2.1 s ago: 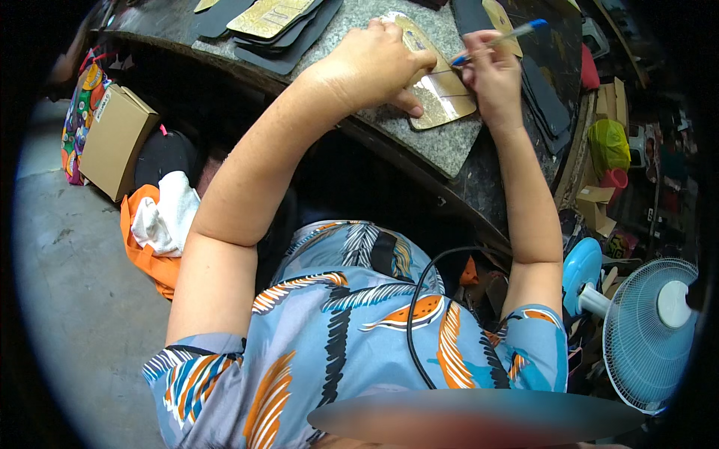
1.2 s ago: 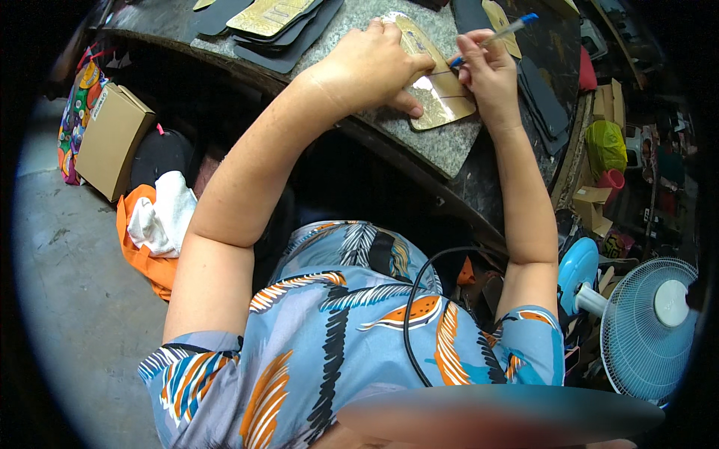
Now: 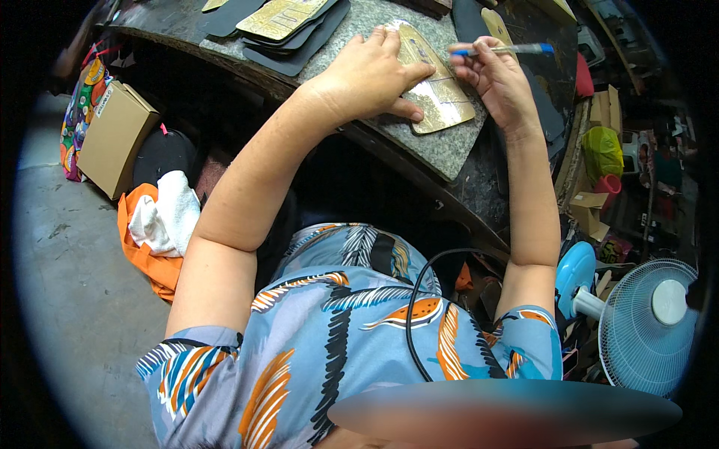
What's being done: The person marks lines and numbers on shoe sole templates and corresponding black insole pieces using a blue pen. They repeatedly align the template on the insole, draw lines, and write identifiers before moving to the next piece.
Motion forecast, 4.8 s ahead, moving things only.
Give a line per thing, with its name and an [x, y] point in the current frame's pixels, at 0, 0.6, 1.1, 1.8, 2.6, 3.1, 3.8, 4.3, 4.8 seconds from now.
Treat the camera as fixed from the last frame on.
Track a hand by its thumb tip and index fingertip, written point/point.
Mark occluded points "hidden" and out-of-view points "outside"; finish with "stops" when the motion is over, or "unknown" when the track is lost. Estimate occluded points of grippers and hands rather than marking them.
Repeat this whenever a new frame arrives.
blue ballpoint pen: [503, 51] [489, 38] [487, 39] [464, 27] [460, 27] [447, 13] [466, 18] [461, 21] [430, 3]
right hand: [482, 40]/[472, 40] [459, 43]/[468, 46] [454, 45]/[461, 39] [436, 38]/[442, 33] [432, 37]/[438, 30] [426, 24]/[436, 28] [439, 24]/[448, 27] [426, 27]/[436, 27] [414, 11]/[423, 11]

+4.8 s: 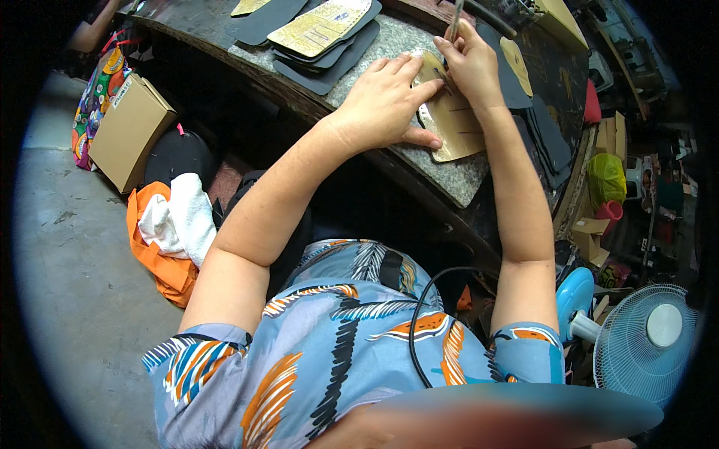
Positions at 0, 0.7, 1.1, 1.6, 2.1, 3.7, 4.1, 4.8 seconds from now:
blue ballpoint pen: [454, 30] [481, 38] [471, 35] [476, 36] [479, 36] [467, 32] [464, 30] [456, 34]

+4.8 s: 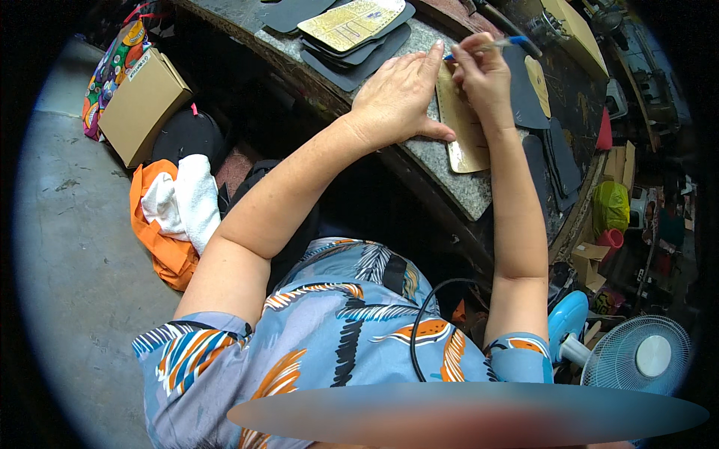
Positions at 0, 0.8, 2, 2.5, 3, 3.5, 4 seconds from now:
blue ballpoint pen: [485, 48] [482, 49] [497, 66] [487, 61] [476, 61] [477, 64] [491, 63]
right hand: [457, 45]/[464, 48] [451, 47]/[458, 49] [462, 57]/[467, 62] [453, 55]/[461, 58] [445, 57]/[452, 58] stops

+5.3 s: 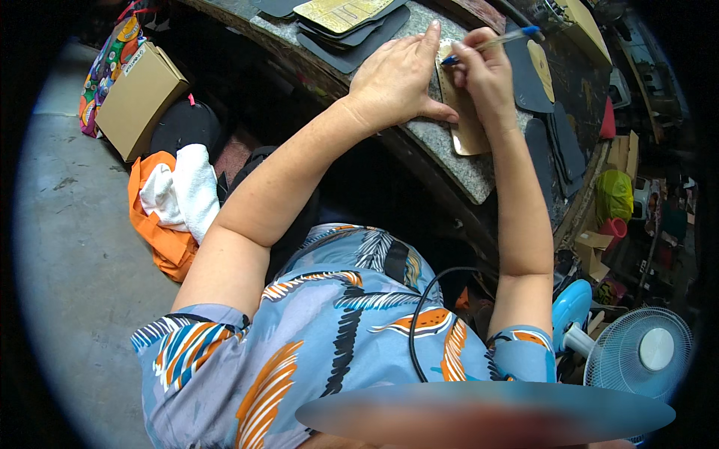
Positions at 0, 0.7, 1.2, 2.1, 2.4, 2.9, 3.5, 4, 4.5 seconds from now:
blue ballpoint pen: [490, 45] [499, 60] [488, 60] [496, 72] [494, 75] [488, 76] [485, 82] [492, 78] [504, 73]
left hand: [452, 117]/[432, 24] [453, 115]/[433, 24] [449, 111]/[448, 43] unknown
right hand: [455, 43]/[459, 47] [458, 55]/[464, 57] [450, 60]/[458, 59] [454, 70]/[460, 69] [459, 71]/[466, 70] [453, 76]/[458, 73] [453, 76]/[459, 76] [456, 79]/[463, 78] [458, 79]/[464, 77]

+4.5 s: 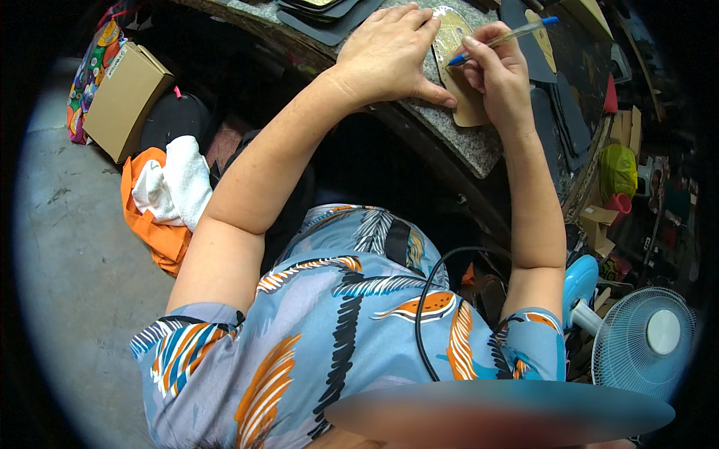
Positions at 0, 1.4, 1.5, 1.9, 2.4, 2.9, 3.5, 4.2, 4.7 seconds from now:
blue ballpoint pen: [503, 40] [493, 47] [493, 48] [530, 40] [547, 65] [533, 53] [538, 50] [528, 39] [524, 26]
left hand: [442, 93]/[431, 12] [447, 99]/[435, 12] [448, 99]/[435, 13] [442, 94]/[434, 14] [442, 97]/[435, 14] [444, 97]/[455, 33] unknown
right hand: [454, 47]/[460, 45] [450, 60]/[455, 59] [453, 56]/[454, 57] [523, 30]/[518, 28] [519, 53]/[520, 59] [505, 51]/[506, 53] [506, 44]/[505, 44] [500, 32]/[499, 32] [498, 20]/[497, 21]

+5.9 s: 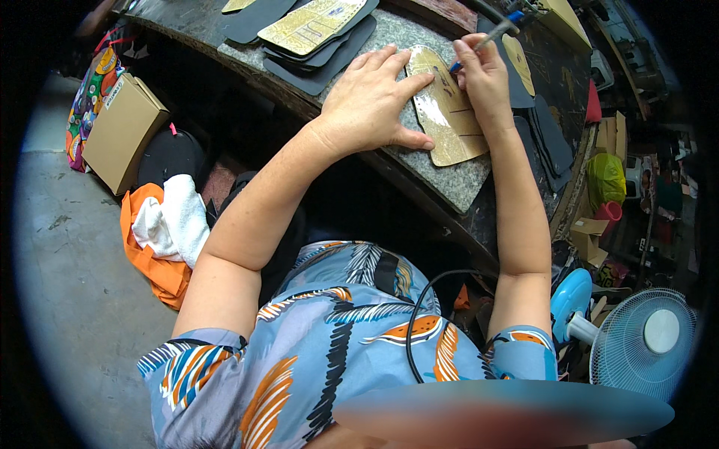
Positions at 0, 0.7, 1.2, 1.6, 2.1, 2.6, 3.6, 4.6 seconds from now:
blue ballpoint pen: [486, 42] [482, 32] [464, 27] [486, 35] [472, 33] [457, 32] stops
right hand: [459, 43]/[459, 46] [453, 29]/[455, 32] [443, 31]/[446, 31] [449, 29]/[450, 29] [441, 30]/[440, 29] [429, 33]/[428, 30] [423, 40]/[422, 33] [418, 43]/[418, 37]

